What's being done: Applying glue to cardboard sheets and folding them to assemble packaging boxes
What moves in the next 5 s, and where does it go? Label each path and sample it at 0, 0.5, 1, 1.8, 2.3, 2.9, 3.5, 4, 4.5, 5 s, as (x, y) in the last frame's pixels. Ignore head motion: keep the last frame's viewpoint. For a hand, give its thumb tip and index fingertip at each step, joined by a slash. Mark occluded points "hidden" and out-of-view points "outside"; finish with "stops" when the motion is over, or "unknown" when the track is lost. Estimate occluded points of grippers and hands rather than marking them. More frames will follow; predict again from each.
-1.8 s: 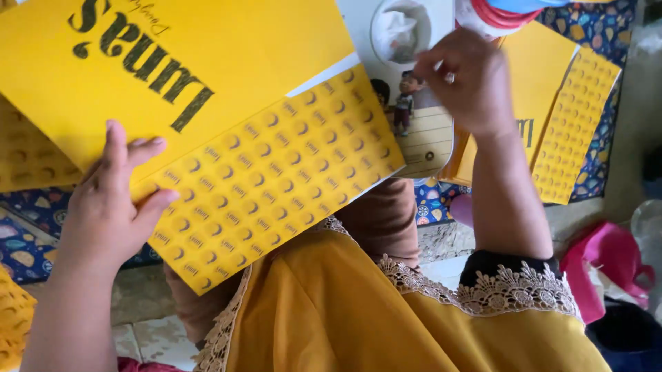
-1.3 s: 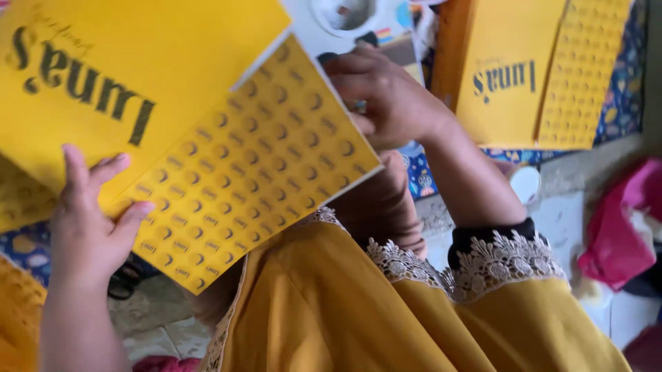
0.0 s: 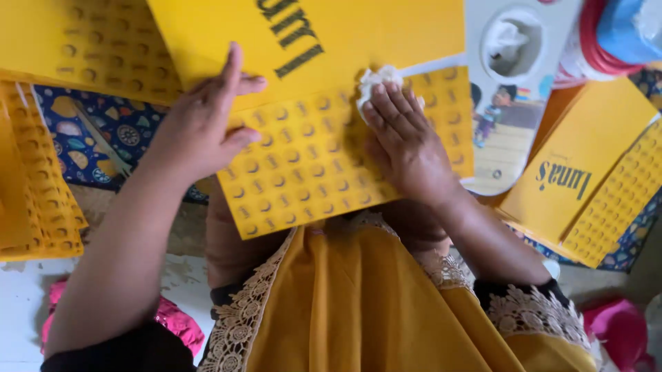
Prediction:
yellow Luna's cardboard box sheet: (316, 62) (299, 52) (305, 56) (288, 47) (288, 47) (303, 54) (300, 47) (294, 48) (303, 54) (302, 57)
crumpled white tissue: (381, 89) (266, 96) (377, 66) (252, 98) (218, 115) (323, 92) (348, 83) (223, 114) (285, 103) (384, 70)
left hand: (263, 134)/(231, 49) (255, 128)/(205, 51) (255, 136)/(213, 74) (238, 174)/(150, 61) (251, 168)/(153, 63) (241, 155)/(153, 59) (243, 151)/(159, 62) (258, 170)/(156, 60) (249, 168)/(154, 59) (244, 161)/(154, 57)
right hand: (376, 139)/(368, 107) (249, 181)/(250, 116) (359, 139)/(373, 80) (269, 186)/(249, 121) (224, 196)/(213, 135) (310, 170)/(318, 106) (346, 170)/(345, 107) (236, 198)/(213, 140) (284, 187)/(279, 122) (363, 149)/(377, 88)

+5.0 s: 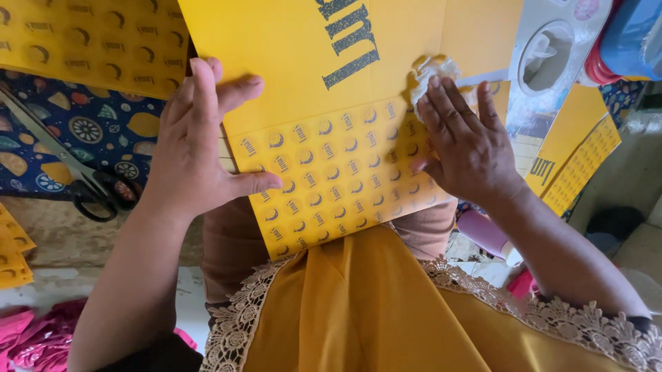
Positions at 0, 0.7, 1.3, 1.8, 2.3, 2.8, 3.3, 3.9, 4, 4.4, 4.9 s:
yellow Luna's cardboard box sheet: (360, 67) (363, 68) (361, 66) (362, 66) (361, 66) (358, 65) (357, 68) (361, 66) (360, 64) (372, 64) (351, 101)
crumpled white tissue: (434, 83) (250, 127) (431, 85) (282, 122) (334, 114) (293, 120) (429, 85) (299, 124) (351, 108) (443, 97) (387, 244)
left hand: (286, 184)/(198, 70) (295, 188)/(198, 83) (288, 182)/(193, 73) (290, 197)/(196, 80) (292, 191)/(197, 81) (285, 195)/(195, 79) (286, 187)/(203, 73) (281, 186)/(207, 80) (282, 185)/(207, 79) (279, 164)/(190, 96) (253, 203)/(195, 170)
right hand: (407, 165)/(420, 99) (275, 219)/(248, 151) (414, 163)/(415, 103) (310, 213)/(282, 148) (347, 196)/(324, 136) (319, 199)/(294, 140) (416, 164)/(416, 104) (325, 186)/(303, 146) (366, 162)/(348, 127) (432, 133)/(423, 121) (400, 233)/(388, 232)

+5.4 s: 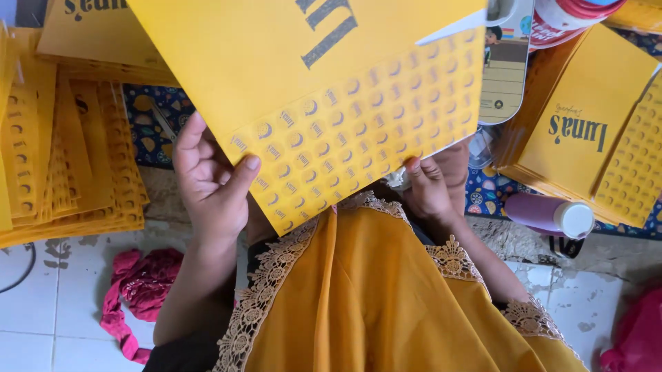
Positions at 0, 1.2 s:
left hand: (251, 161)/(195, 120) (267, 171)/(248, 150)
right hand: (417, 162)/(406, 164) (419, 175)/(410, 172)

